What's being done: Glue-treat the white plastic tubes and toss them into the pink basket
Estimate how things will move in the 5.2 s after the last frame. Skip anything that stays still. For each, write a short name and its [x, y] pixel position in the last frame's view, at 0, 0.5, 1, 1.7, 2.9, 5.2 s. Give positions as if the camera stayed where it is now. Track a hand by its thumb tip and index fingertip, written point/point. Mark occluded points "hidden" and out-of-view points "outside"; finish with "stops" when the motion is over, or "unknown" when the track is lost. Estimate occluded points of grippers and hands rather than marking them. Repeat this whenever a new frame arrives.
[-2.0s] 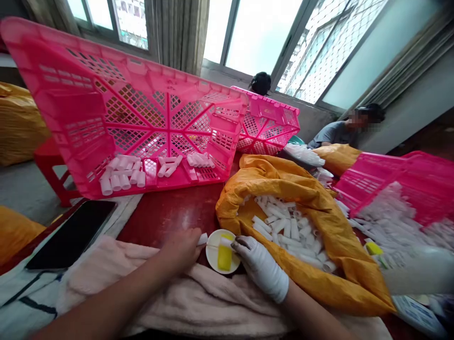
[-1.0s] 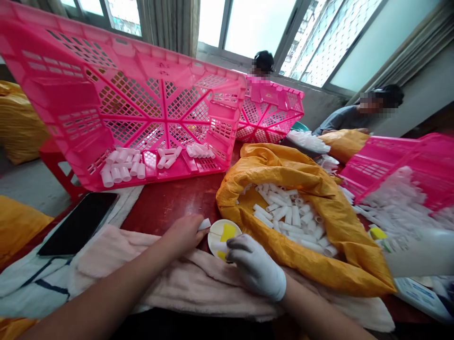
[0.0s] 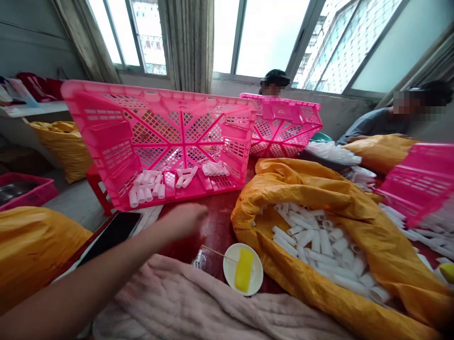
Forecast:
wide white plastic tube: hidden hidden [219, 236] [223, 247] [224, 241] hidden
left hand: [202, 218]/[209, 216] [191, 181]/[186, 180] [218, 241]/[217, 241] [225, 252]/[220, 251] [225, 248]/[225, 240] [223, 248]/[219, 247]

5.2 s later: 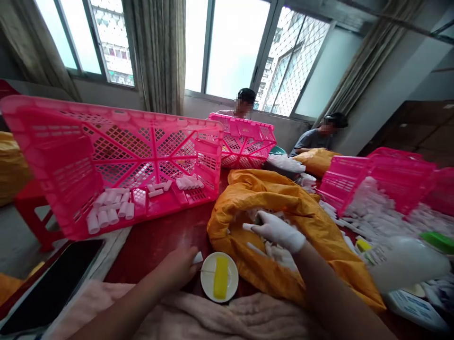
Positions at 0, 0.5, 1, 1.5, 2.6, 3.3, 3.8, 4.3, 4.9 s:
narrow white plastic tube: [249, 227] [222, 266] [222, 273] [219, 275] hidden hidden hidden hidden hidden
wide white plastic tube: hidden hidden hidden hidden hidden [177, 205] [195, 262] stops
narrow white plastic tube: hidden hidden hidden hidden hidden [259, 249] [224, 255] [222, 270] [217, 287]
left hand: [199, 262]/[195, 263] [203, 266]/[199, 264] [203, 265]/[198, 263] [204, 262]/[200, 258] [179, 221]/[185, 217] [177, 210]/[181, 200] [200, 266]/[195, 266] [198, 269]/[193, 266] [201, 265]/[192, 266]
right hand: [247, 231]/[251, 230] [232, 270]/[223, 266] [236, 280]/[227, 271] [233, 279]/[229, 274] unknown

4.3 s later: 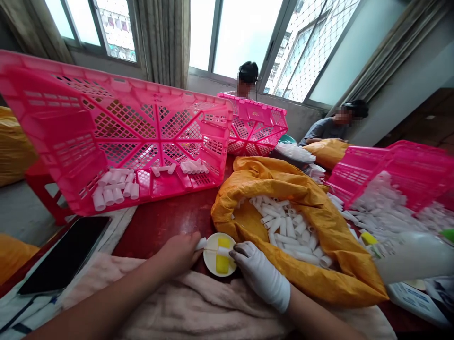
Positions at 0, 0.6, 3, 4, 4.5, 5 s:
narrow white plastic tube: [225, 252] [220, 268] hidden hidden hidden hidden
wide white plastic tube: hidden hidden [202, 243] [204, 244] [204, 241] [215, 246]
narrow white plastic tube: hidden hidden hidden [226, 256] [217, 264] [228, 245]
left hand: [201, 250]/[196, 247] [204, 246]/[195, 246] [201, 248]/[199, 247] [207, 250]/[201, 247] [206, 247]/[201, 245] [217, 252]/[216, 244]
right hand: [236, 256]/[226, 251] [227, 288]/[226, 290] unknown

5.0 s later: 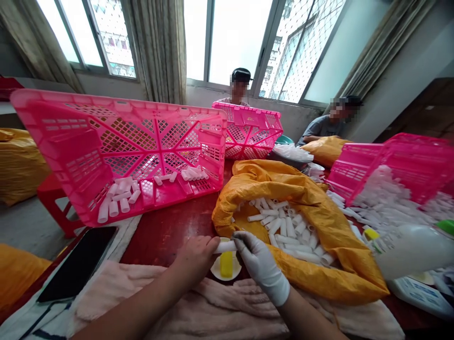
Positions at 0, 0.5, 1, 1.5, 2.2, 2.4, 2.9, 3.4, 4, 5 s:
wide white plastic tube: hidden hidden hidden [198, 239] [203, 248] [208, 247] [206, 246] [212, 254] [221, 269] hidden
narrow white plastic tube: hidden hidden hidden [251, 210] [227, 250] [226, 260] [225, 273] [226, 249] [227, 266] hidden
left hand: [219, 253]/[218, 245] [216, 280]/[218, 270] unknown
right hand: [234, 238]/[232, 240] [247, 257]/[247, 257] unknown

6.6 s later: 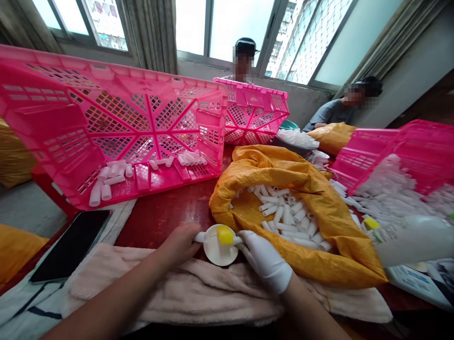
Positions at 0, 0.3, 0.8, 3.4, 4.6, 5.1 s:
narrow white plastic tube: [236, 240] [238, 227] [223, 230] [299, 315] hidden hidden
right hand: [236, 241]/[235, 240] [244, 230]/[238, 221] [234, 231]/[224, 227] [302, 292]/[287, 303] unknown

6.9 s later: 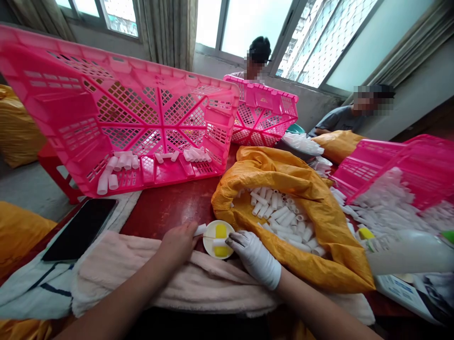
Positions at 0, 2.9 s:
right hand: [231, 246]/[223, 240] [234, 229]/[227, 228]

